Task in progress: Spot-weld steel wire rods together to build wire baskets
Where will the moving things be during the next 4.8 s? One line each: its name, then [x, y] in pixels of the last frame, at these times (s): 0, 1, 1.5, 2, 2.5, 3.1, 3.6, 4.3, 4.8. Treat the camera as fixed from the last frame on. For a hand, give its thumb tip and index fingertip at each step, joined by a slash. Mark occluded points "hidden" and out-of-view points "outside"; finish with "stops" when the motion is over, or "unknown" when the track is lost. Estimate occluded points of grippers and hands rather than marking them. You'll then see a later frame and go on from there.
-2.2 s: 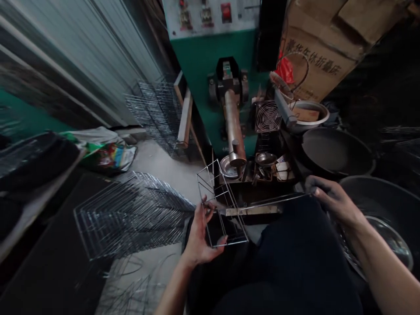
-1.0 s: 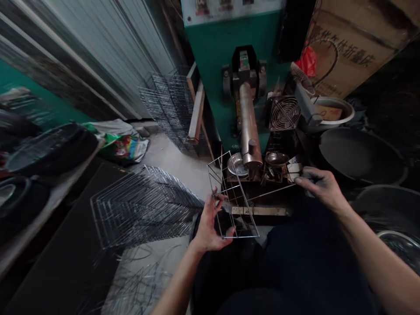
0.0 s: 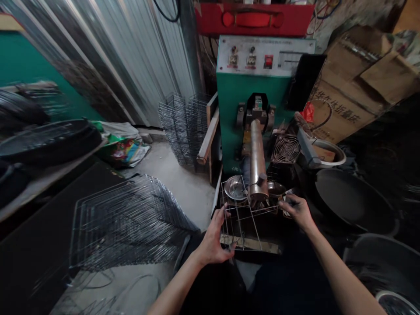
rectangular wire basket: [240, 216] [241, 212] [240, 210] [233, 209] [235, 208] [241, 234] [241, 239] [241, 226] [242, 226]
U-shaped wire handle: [261, 211] [262, 207] [270, 203] [262, 205] [267, 204] [282, 226] [267, 230] [266, 221] [266, 219]
U-shaped wire handle: hidden hidden hidden hidden hidden [312, 209] [263, 220] [263, 212] [263, 209]
left hand: [231, 245]/[224, 208] [233, 238]/[226, 202] [235, 237]/[227, 200] [237, 231]/[231, 207] [240, 234]/[231, 200] [236, 260]/[228, 222] [235, 267]/[225, 224] [235, 256]/[226, 215] [236, 253]/[226, 212]
right hand: [277, 202]/[289, 209] [276, 198]/[289, 206] [301, 205]/[304, 206] [361, 308]/[354, 307] [381, 310]/[383, 308] [348, 214]/[359, 230] [281, 213]/[297, 222] [280, 204]/[297, 213] [280, 203]/[294, 211]

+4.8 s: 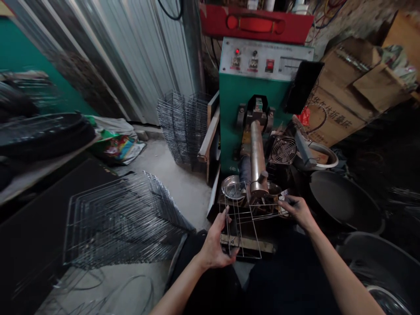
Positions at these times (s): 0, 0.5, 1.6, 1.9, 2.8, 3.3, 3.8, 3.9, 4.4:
rectangular wire basket: [240, 223] [242, 220] [232, 244] [239, 235] [242, 227] [241, 223] [240, 222] [241, 223] [242, 225]
U-shaped wire handle: [264, 216] [265, 216] [265, 236] [264, 227] [264, 218] [264, 216] [263, 216] [264, 217] [264, 219]
U-shaped wire handle: [261, 207] [263, 206] [261, 222] [261, 217] [261, 208] stops
left hand: [234, 249]/[226, 209] [233, 248]/[227, 208] [229, 290]/[221, 233] [237, 273]/[227, 222] [236, 258]/[227, 211] [237, 254]/[228, 208] [236, 254]/[228, 207] [236, 254]/[229, 208] [238, 252]/[230, 212]
right hand: [277, 201]/[290, 209] [278, 200]/[291, 209] [286, 229]/[286, 230] [284, 210]/[289, 215] [278, 202]/[289, 206] [277, 200]/[288, 204] [281, 200]/[289, 203] [284, 205]/[288, 206] [279, 208]/[283, 215]

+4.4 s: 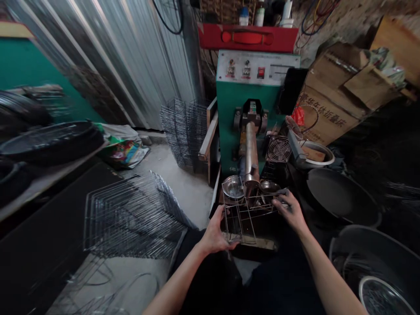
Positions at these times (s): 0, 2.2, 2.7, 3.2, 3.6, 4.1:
rectangular wire basket: [239, 217] outside outside outside outside outside
U-shaped wire handle: [259, 211] [259, 223] [256, 218] [251, 210] [249, 202] [248, 200]
U-shaped wire handle: [257, 199] [260, 220] [256, 214] [251, 207] [249, 199] [248, 197]
left hand: [236, 241]/[228, 205] [199, 288]/[202, 273] [239, 219]/[239, 222] [237, 209]/[237, 213] [234, 202]/[233, 206] [233, 201]/[232, 206]
right hand: [272, 200]/[277, 207] [276, 227]/[270, 227] [269, 223]/[268, 222] [265, 214]/[266, 217] [263, 204]/[264, 208] [262, 203]/[263, 206]

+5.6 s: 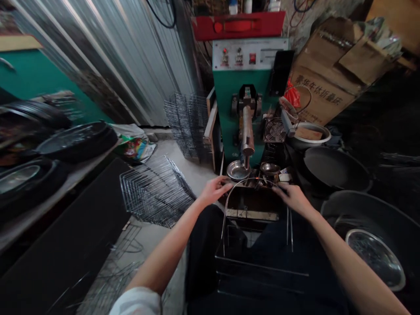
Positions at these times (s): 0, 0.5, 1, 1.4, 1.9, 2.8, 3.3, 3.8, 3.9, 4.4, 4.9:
rectangular wire basket: [261, 276] [256, 246] [238, 200] [232, 192] [228, 191] [220, 188] [219, 185] [218, 177] stops
U-shaped wire handle: [253, 181] [287, 180] [269, 182] [257, 185] [247, 183] [238, 178] [236, 177] [238, 175] [237, 173] [243, 178] [250, 177]
U-shaped wire handle: [253, 179] [289, 175] [265, 173] [255, 178] [244, 178] [236, 174] [235, 172] [235, 170] [234, 169] [240, 172] [249, 162]
left hand: [231, 186]/[231, 182] [233, 241]/[239, 220] [236, 218]/[224, 199] [233, 213]/[223, 190] [226, 214]/[217, 188] [220, 209]/[211, 186] [219, 205]/[210, 184] [216, 199]/[208, 176] [216, 198]/[210, 175] [218, 199]/[210, 179] [216, 197]/[206, 173]
right hand: [273, 187]/[274, 191] [325, 207]/[318, 213] [351, 249]/[354, 251] [341, 207]/[341, 214] [260, 178]/[254, 178] [251, 176]/[243, 173] [249, 173]/[244, 173] [250, 167]/[249, 167] [250, 167]/[248, 167] [354, 242]/[359, 249] [360, 251]/[363, 257]

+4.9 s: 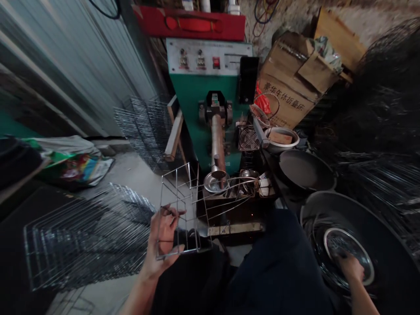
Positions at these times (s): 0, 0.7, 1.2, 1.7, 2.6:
rectangular wire basket: [180, 213] [162, 202] [167, 204] [165, 192] [153, 180]
U-shaped wire handle: [226, 203] [221, 204] [222, 198] [218, 193] [207, 189]
U-shaped wire handle: [223, 184] [223, 173] [229, 166] [227, 155] [210, 142]
left hand: [182, 242]/[168, 207] [157, 241]/[149, 196] unknown
right hand: [338, 252]/[341, 256] [234, 206]/[223, 204] [232, 201]/[220, 199] [231, 196]/[219, 195] [234, 186]/[226, 185]

